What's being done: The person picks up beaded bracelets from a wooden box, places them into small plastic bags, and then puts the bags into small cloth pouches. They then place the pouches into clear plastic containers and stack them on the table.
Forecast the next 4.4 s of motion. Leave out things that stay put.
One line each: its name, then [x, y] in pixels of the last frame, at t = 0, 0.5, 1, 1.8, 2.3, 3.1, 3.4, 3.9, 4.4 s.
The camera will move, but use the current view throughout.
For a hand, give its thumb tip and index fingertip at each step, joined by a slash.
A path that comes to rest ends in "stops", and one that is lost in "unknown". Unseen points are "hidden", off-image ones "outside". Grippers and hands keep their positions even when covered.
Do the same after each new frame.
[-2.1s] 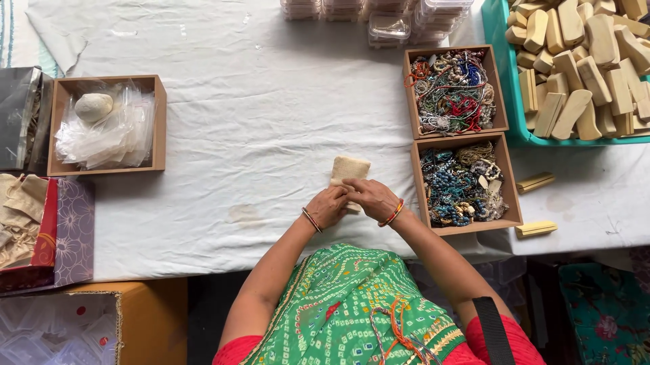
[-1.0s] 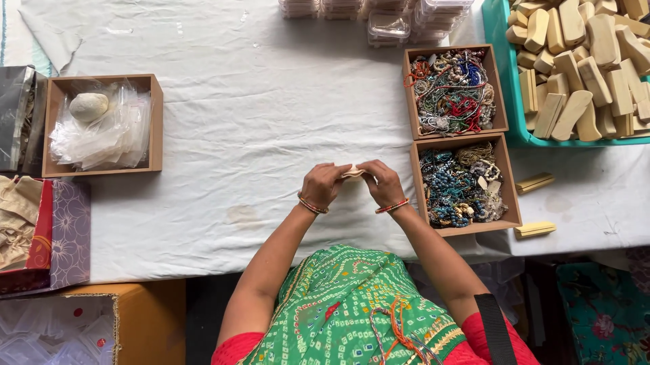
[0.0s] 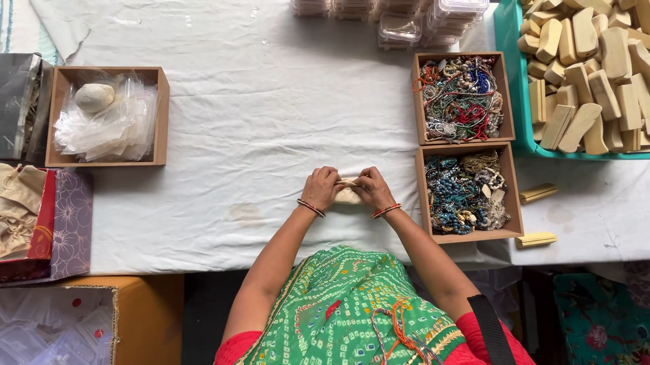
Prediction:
beige cloth drawstring pouch: [347, 192] [346, 197] [287, 205] [295, 180] [285, 193] [357, 188] [361, 193] [370, 193] [360, 201]
clear plastic container with red sticker: hidden hidden hidden [44, 335] [11, 301] [338, 178] [343, 178] [351, 175] [350, 173]
left hand: [343, 186]/[338, 179] [342, 193]/[340, 185] [272, 200]/[269, 186] [55, 348]/[54, 348] [10, 302]/outside [345, 202]/[333, 163] [341, 204]/[335, 168] [339, 195]/[340, 166] [345, 194]/[352, 171]
right hand: [352, 189]/[353, 182] [356, 195]/[356, 190] [292, 205]/[293, 188] [296, 175]/[300, 173] [289, 190]/[298, 182] [355, 176]/[356, 182] [363, 177]/[361, 185] [372, 177]/[370, 184] [357, 180]/[354, 191]

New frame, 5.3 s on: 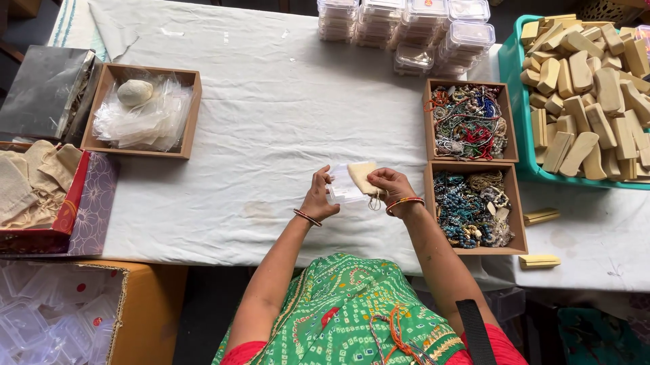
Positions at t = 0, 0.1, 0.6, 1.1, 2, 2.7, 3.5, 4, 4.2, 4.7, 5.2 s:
beige cloth drawstring pouch: [364, 176] [371, 163] [349, 195] [352, 196] [355, 195] [358, 195] hidden hidden hidden hidden hidden
clear plastic container with red sticker: [346, 186] [350, 192] [353, 191] [352, 196] [356, 195] [356, 194] [402, 80] [409, 57] [408, 60] [414, 47] [414, 47]
left hand: [338, 204]/[328, 166] [340, 209]/[330, 182] [338, 215]/[338, 168] [347, 206]/[340, 181] [346, 205]/[343, 190] [351, 204]/[354, 186] [348, 190]/[344, 157] [349, 189]/[345, 156] [349, 194]/[345, 160] [348, 187]/[343, 157] [398, 207]/[406, 184]
right hand: [371, 175]/[371, 176] [373, 172]/[370, 163] [362, 199]/[360, 198] [363, 216]/[355, 207] [363, 205]/[363, 194] [366, 201]/[368, 182] [412, 87]/[420, 72] [419, 54]/[419, 53] [423, 57]/[422, 52] [478, 174]/[481, 168] [479, 181]/[479, 173]

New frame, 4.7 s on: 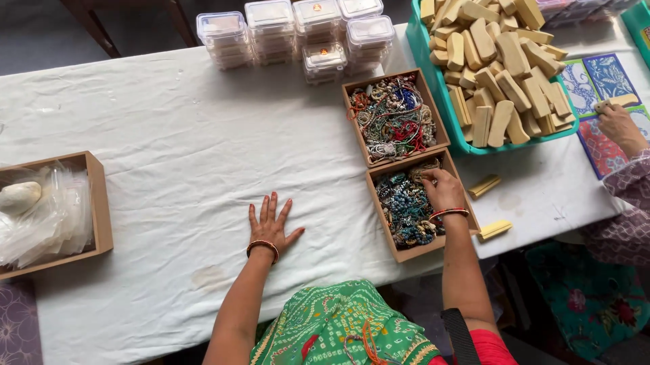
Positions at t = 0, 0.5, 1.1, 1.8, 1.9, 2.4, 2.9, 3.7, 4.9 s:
blue and white beaded bracelet: hidden [423, 186] [421, 189] [328, 231] [313, 231] [189, 259] [181, 274] [189, 270] [309, 231]
left hand: [303, 230]/[289, 199] [357, 241]/[357, 216] [350, 229]/[343, 218] [331, 247]/[322, 219] [310, 241]/[310, 241] [183, 245]/[189, 241] [167, 281]/[179, 279] [184, 272]/[194, 273] [303, 232]/[311, 236]
right hand: [424, 179]/[424, 172] [424, 195]/[422, 187] [419, 189]/[421, 181] [337, 239]/[331, 237] [319, 235]/[313, 233] [200, 282]/[199, 275] [186, 263]/[184, 260] [194, 272]/[193, 264] [319, 220]/[318, 216]

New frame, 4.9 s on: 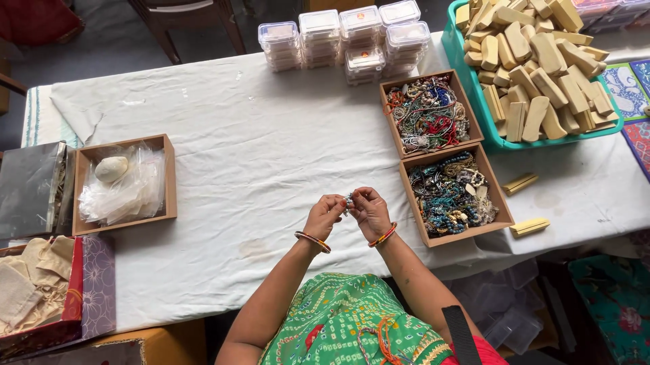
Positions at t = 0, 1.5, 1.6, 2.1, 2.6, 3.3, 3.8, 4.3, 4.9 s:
blue and white beaded bracelet: [348, 203] [290, 227] [285, 229] [299, 233] [297, 232] [302, 217] [330, 218] [330, 216] [351, 220]
small clear plastic bag: hidden hidden hidden hidden [95, 164] [271, 203] [311, 211] [316, 210] [320, 214]
left hand: [344, 201]/[350, 206] [157, 169]/[150, 166] [163, 170]/[160, 163] [148, 158]/[139, 154] [107, 162]/[109, 163] [265, 175]/[265, 177] [317, 207]/[309, 200] [325, 217]/[308, 196] [336, 234]/[333, 232]
right hand: [357, 194]/[356, 191] [294, 225]/[292, 221] [289, 226]/[288, 221] [303, 232]/[301, 227] [301, 231]/[300, 226] [308, 216]/[307, 210] [329, 222]/[329, 216] [336, 217]/[334, 209] [351, 220]/[349, 214]

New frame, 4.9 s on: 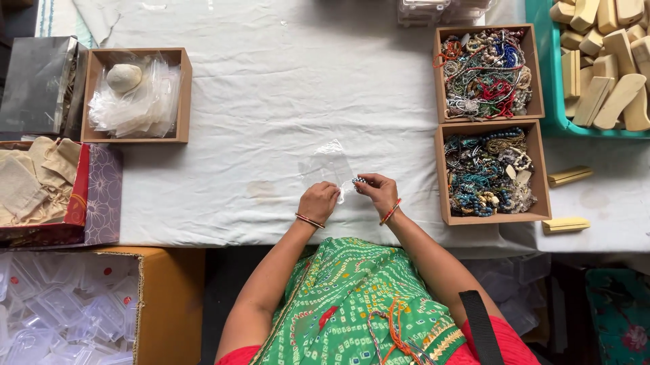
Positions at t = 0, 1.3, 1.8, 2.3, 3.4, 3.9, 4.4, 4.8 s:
blue and white beaded bracelet: [360, 181] [345, 175] [340, 154] [347, 162] [350, 145] [343, 165] [341, 163] [362, 158]
small clear plastic bag: [327, 169] [349, 159] [359, 146] [365, 145] [372, 140] [364, 154] [367, 151] [370, 127]
left hand: [340, 193]/[337, 191] [303, 184]/[331, 151] [335, 146]/[339, 143] [345, 152]/[348, 143] [340, 159]/[337, 143] [335, 159]/[334, 140] [327, 158]/[337, 158] [362, 164]/[350, 140]
right hand: [359, 182]/[358, 175] [357, 152]/[365, 153] [385, 142]/[381, 140] [383, 147]/[391, 111] [399, 151]/[395, 126] [390, 149]/[392, 136] [405, 133]/[395, 123] [368, 145]/[364, 140]

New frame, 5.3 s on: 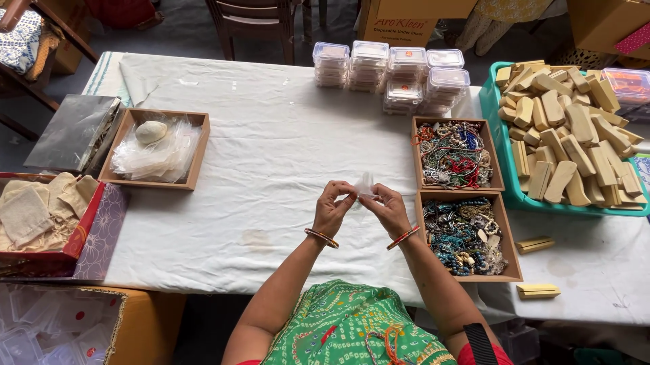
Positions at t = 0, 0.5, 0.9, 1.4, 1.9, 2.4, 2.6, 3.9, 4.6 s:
blue and white beaded bracelet: [364, 198] [361, 204] [363, 215] [354, 211] [356, 210] [348, 218] [330, 221] [243, 222] hidden
small clear plastic bag: [365, 188] [367, 188] [362, 189] [356, 209] [357, 205] [348, 214] [329, 219] [243, 222] hidden
beige cloth drawstring pouch: [24, 216] [24, 216] [24, 216] [24, 216] [24, 216] [24, 216] [24, 216] outside [273, 195]
left hand: [355, 194]/[356, 193] [362, 193]/[363, 191] [361, 199]/[362, 193] [349, 201]/[347, 200] [358, 205]/[355, 199] [340, 205]/[341, 203] [321, 206]/[322, 204] [34, 222]/[27, 225] [288, 196]/[286, 189]
right hand: [361, 199]/[360, 195] [366, 196]/[362, 193] [369, 192]/[364, 197] [371, 209]/[359, 202] [363, 209]/[360, 204] [351, 207]/[350, 201] [335, 204]/[332, 201] [250, 219]/[249, 213] [294, 216]/[288, 211]

